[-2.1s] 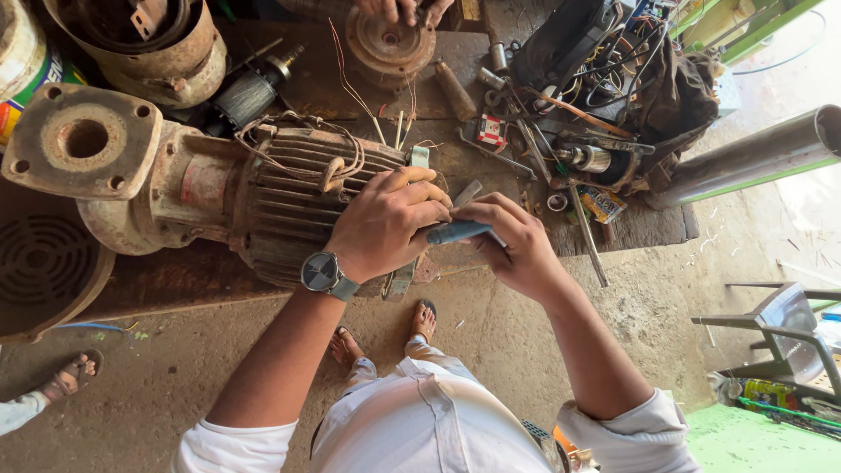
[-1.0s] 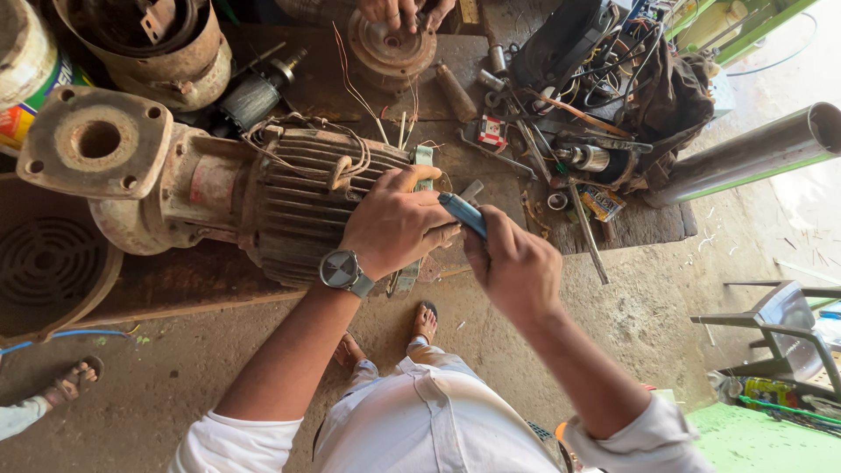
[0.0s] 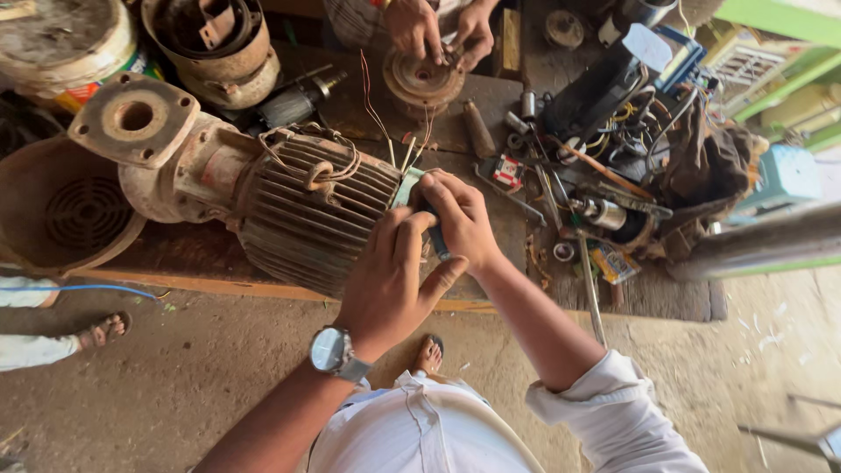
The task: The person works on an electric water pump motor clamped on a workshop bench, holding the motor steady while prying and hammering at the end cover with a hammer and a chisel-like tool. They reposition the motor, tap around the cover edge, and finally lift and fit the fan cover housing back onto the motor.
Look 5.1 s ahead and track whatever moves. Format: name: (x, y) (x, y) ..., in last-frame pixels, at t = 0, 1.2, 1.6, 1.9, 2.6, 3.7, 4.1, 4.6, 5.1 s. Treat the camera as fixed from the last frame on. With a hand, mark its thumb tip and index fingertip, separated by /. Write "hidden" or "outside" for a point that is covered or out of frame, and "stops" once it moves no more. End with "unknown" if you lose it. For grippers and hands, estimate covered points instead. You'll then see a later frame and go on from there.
left hand: (461, 264)/(427, 218) (476, 190)/(439, 153) (469, 185)/(457, 148) (473, 188)/(472, 149) (490, 165)/(472, 156) (493, 189)/(480, 193) (491, 194)/(481, 190) (480, 200)/(468, 196) (467, 208)/(459, 206)
right hand: (428, 182)/(421, 202) (398, 214)/(387, 190) (418, 216)/(424, 200) (424, 213)/(439, 198) (434, 207)/(443, 192) (441, 210)/(456, 204) (439, 216)/(454, 207) (448, 224)/(464, 228) (440, 224)/(453, 232)

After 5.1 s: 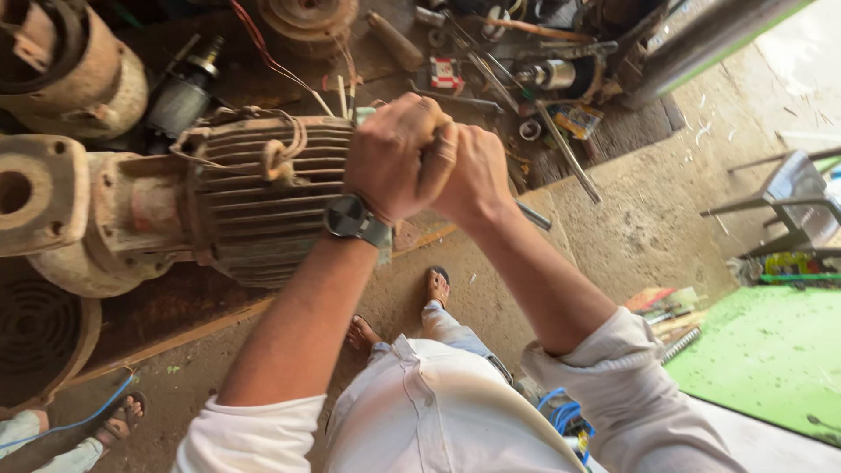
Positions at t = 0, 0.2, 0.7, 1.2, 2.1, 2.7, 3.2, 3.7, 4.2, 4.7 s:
blue T-handle hex key: hidden hidden (403, 159) (430, 64) (495, 136) stops
round rusty fan cover with grille: (35, 331) (35, 331) (35, 331) (35, 331) (35, 331) (35, 331) (35, 331) (35, 331) (35, 331) outside
rusty motor cooling fan: (417, 208) (417, 208) (417, 208) (417, 208) (405, 188) (408, 181) (404, 183) (416, 181) stops
left hand: (448, 125)/(437, 127) (454, 145)/(435, 139) (392, 112)/(379, 96) (377, 114)/(368, 107) (391, 122)/(376, 123) (394, 124)/(381, 125) (395, 123)/(379, 127) (395, 119)/(382, 117) (220, 354)/(199, 352) (150, 309)/(90, 310)
right hand: (417, 157)/(433, 159) (409, 181)/(423, 172) (406, 171)/(392, 136) (402, 83)/(428, 62) (418, 181)/(393, 139) (427, 213)/(418, 203) (419, 213)/(398, 190) (448, 174)/(433, 157) (515, 152)/(516, 131) (518, 208)/(531, 194)

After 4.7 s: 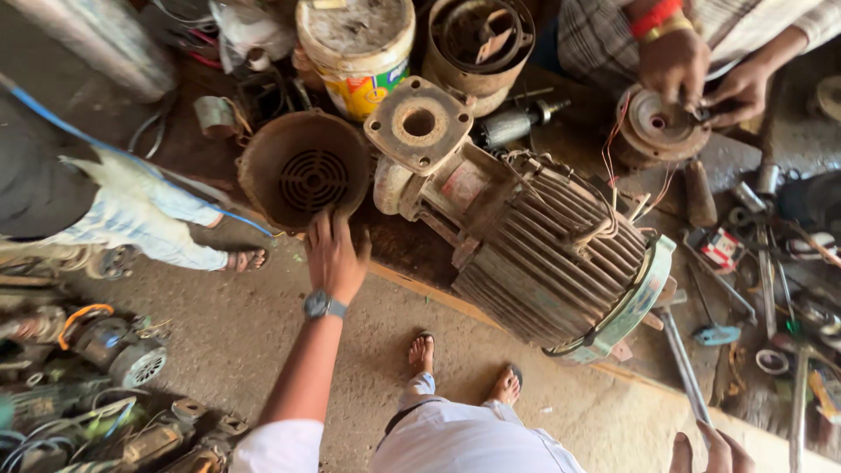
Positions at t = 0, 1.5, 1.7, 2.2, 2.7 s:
round rusty fan cover with grille: (306, 172) (498, 242) (813, 396) (696, 372) (651, 319)
left hand: (369, 224)/(347, 196) (324, 347)/(337, 293) (613, 414)/(584, 387) (635, 394)/(611, 371) (576, 348)/(583, 299)
right hand: (682, 412)/(707, 412) (668, 395)/(706, 350) (749, 461)/(740, 351) (671, 341)/(657, 297) (640, 287)/(610, 247)

